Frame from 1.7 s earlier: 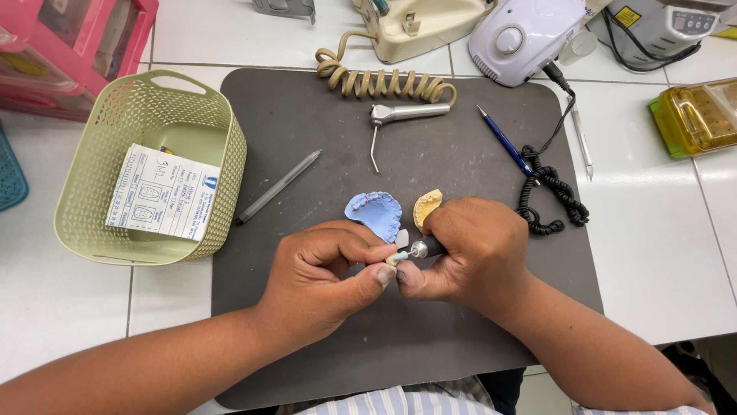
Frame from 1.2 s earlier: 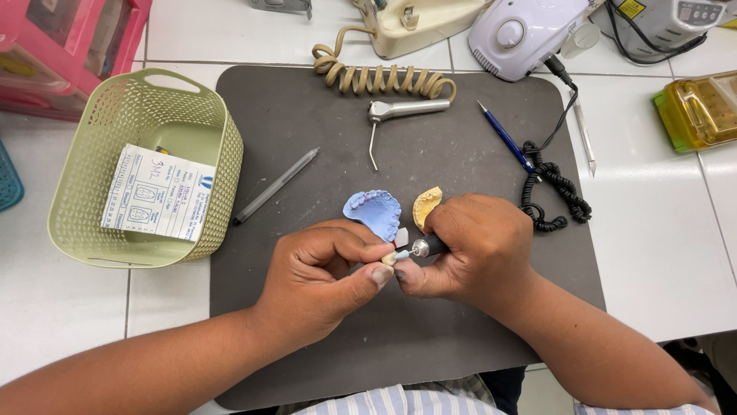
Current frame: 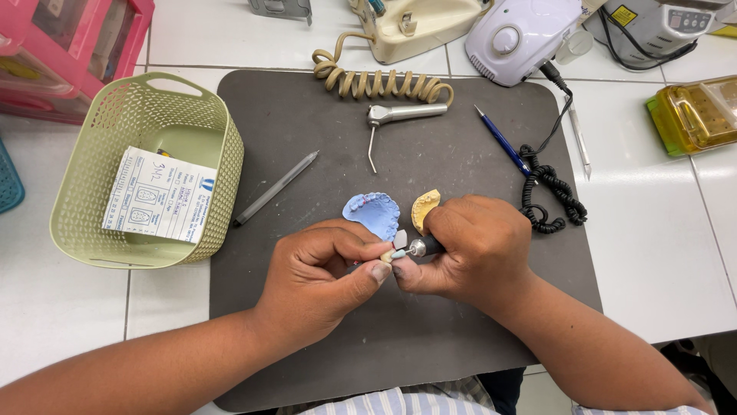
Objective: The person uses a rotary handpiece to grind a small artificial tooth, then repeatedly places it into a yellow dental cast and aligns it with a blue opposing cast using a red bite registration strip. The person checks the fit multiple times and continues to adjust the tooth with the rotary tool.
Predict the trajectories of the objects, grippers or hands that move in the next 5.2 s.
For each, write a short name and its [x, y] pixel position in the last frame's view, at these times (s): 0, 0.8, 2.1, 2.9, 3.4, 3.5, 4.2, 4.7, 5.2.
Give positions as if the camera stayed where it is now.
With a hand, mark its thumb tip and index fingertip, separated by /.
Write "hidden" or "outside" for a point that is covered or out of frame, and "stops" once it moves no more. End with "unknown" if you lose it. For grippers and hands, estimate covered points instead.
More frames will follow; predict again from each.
black rotary handpiece: [428, 246] [427, 244] [423, 246] [457, 202] [471, 173] [468, 176] [616, 350] stops
small artificial tooth: [387, 257] [387, 255] [389, 250] [381, 225] [345, 177] [337, 167] [372, 195] [380, 205] [447, 128]
left hand: [381, 273]/[386, 261] [379, 269]/[384, 260] [380, 264]/[388, 254] [371, 237]/[382, 229] [338, 183]/[346, 168] [337, 174]/[338, 159] [369, 202]/[358, 188] [382, 215]/[375, 198] [397, 229]/[398, 180]
right hand: [382, 261]/[445, 245] [383, 256]/[437, 239] [383, 254]/[436, 236] [411, 214]/[454, 198] [431, 152]/[438, 132] [425, 150]/[436, 130] [383, 205]/[371, 183] [381, 211]/[381, 197] [446, 130]/[444, 129]

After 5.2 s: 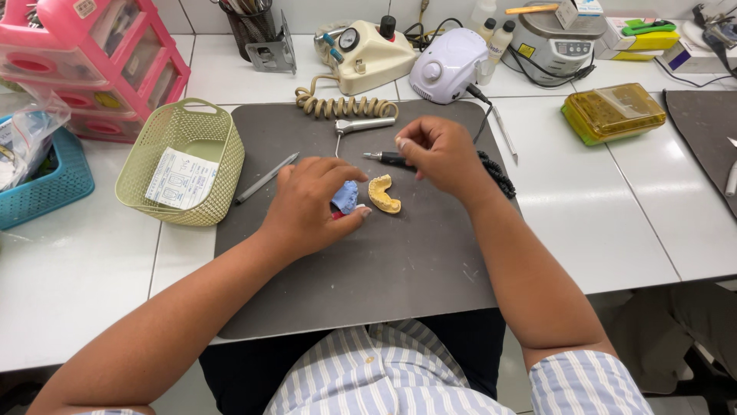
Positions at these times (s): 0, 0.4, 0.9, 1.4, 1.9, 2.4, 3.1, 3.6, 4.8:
small artificial tooth: [400, 142] [403, 140] [392, 156] [383, 158] [377, 159] [387, 152] [375, 184] [377, 188] hidden
yellow dental cast: [381, 195] [380, 195] [372, 181] [369, 178] [367, 181] [369, 167] [354, 193] [350, 193] [367, 164]
left hand: [364, 216]/[361, 177] [392, 223]/[376, 180] [381, 213]/[376, 159] [375, 207]/[372, 152] [371, 207]/[374, 156] [356, 195]/[378, 148] [360, 189]/[369, 175] [370, 202]/[368, 184] [377, 185]/[369, 143]
right hand: [398, 143]/[399, 144] [404, 145]/[407, 142] [395, 162]/[395, 153] [389, 165]/[388, 151] [387, 167]/[383, 152] [387, 167]/[394, 149] [369, 208]/[384, 181] [369, 201]/[385, 189] [412, 156]/[410, 149]

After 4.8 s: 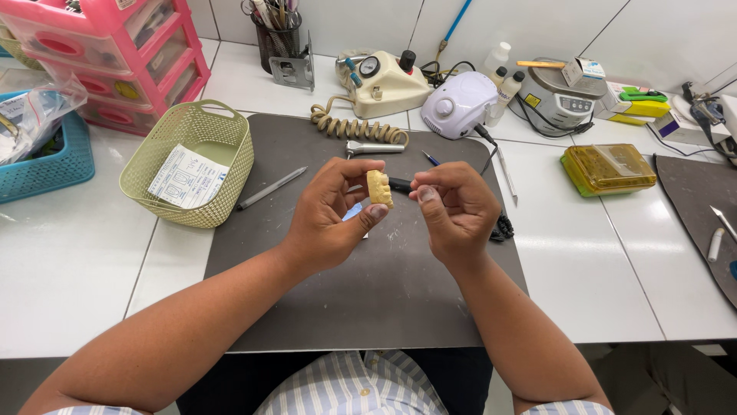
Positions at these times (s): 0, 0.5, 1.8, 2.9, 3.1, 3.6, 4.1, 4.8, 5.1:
yellow dental cast: [379, 189] [381, 193] [314, 159] [326, 201] [328, 209] [331, 220] [326, 221] [308, 203] [311, 205]
blue dental cast: [354, 214] [354, 214] [354, 214] [354, 214] [354, 214] [354, 214] [354, 214] [375, 218] [404, 200]
red bite strip with white tip: hidden hidden [335, 246] [373, 242] [374, 243] [375, 240] [378, 235] [351, 202] [356, 205]
left hand: [385, 211]/[383, 170] [387, 211]/[385, 168] [287, 135]/[328, 137] [321, 215]/[341, 185] [332, 231]/[346, 195] [341, 241]/[356, 208] [343, 231]/[353, 209] [323, 209]/[329, 188] [327, 210]/[333, 190]
right hand: [422, 187]/[421, 180] [404, 206]/[394, 189] [369, 254]/[363, 244] [406, 236]/[410, 219] [405, 234]/[409, 220] [404, 229]/[408, 216] [395, 237]/[405, 199] [394, 243]/[390, 223] [421, 199]/[406, 211]

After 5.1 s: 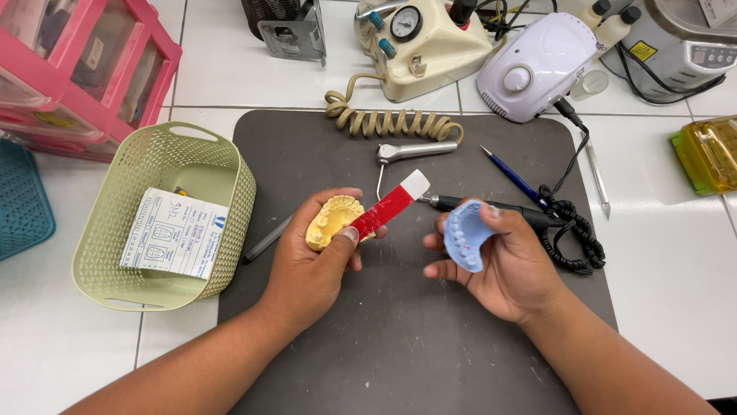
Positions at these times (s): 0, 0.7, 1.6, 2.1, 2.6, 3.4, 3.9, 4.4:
yellow dental cast: [333, 220] [359, 260] [380, 317] [387, 301] [388, 295] [401, 296] [400, 294] [392, 297]
blue dental cast: [465, 234] [414, 355] [411, 314] [415, 299] [414, 296] [432, 303] [428, 303] [418, 300]
red bite strip with white tip: [389, 206] [430, 252] [415, 237] [407, 222] [408, 217] [428, 233] [432, 230] [416, 230]
left hand: [354, 226]/[359, 196] [379, 260]/[375, 219] [423, 324]/[402, 265] [411, 324]/[405, 252] [403, 334]/[404, 263] [400, 325]/[413, 262] [397, 320]/[417, 258] [429, 357]/[413, 266]
right hand: [479, 206]/[457, 220] [404, 401]/[426, 332] [400, 370]/[434, 311] [400, 350]/[436, 302] [406, 346]/[437, 299] [421, 336]/[445, 334] [423, 341]/[443, 337] [417, 341]/[430, 330]

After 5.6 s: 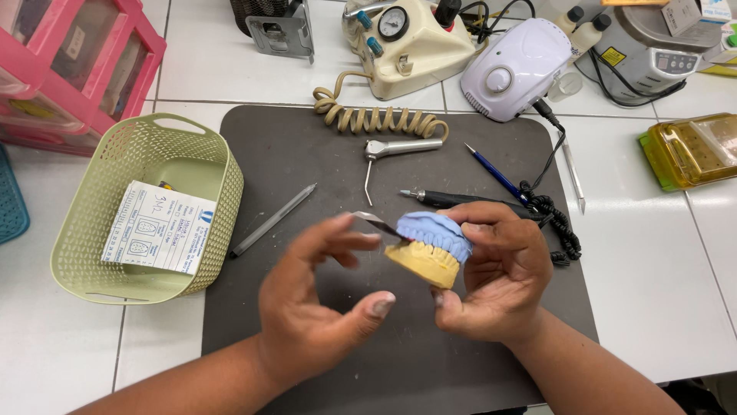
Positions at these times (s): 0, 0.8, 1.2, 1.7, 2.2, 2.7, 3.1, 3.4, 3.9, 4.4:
yellow dental cast: [425, 263] [386, 287] [383, 303] [386, 275] [416, 249] [418, 257] [417, 258] [417, 267] stops
blue dental cast: [435, 233] [369, 263] [367, 280] [360, 260] [383, 256] [386, 263] [385, 263] [387, 265] stops
red bite strip with white tip: [380, 226] [366, 328] [362, 346] [376, 318] [433, 285] [439, 298] [440, 297] [431, 317] [438, 320] [439, 317]
left hand: [395, 310]/[342, 203] [411, 309]/[382, 231] [410, 316]/[378, 249] [395, 313]/[384, 219] [389, 303]/[394, 207] [391, 310]/[393, 218] [390, 307]/[392, 217] [394, 311]/[394, 223] stops
right hand: [433, 291]/[474, 230] [397, 300]/[418, 271] [391, 313]/[407, 293] [400, 295]/[412, 269] [419, 295]/[439, 250] [422, 310]/[435, 245] [417, 312]/[431, 247] [414, 312]/[433, 252] [421, 313]/[439, 250] [423, 310]/[439, 251]

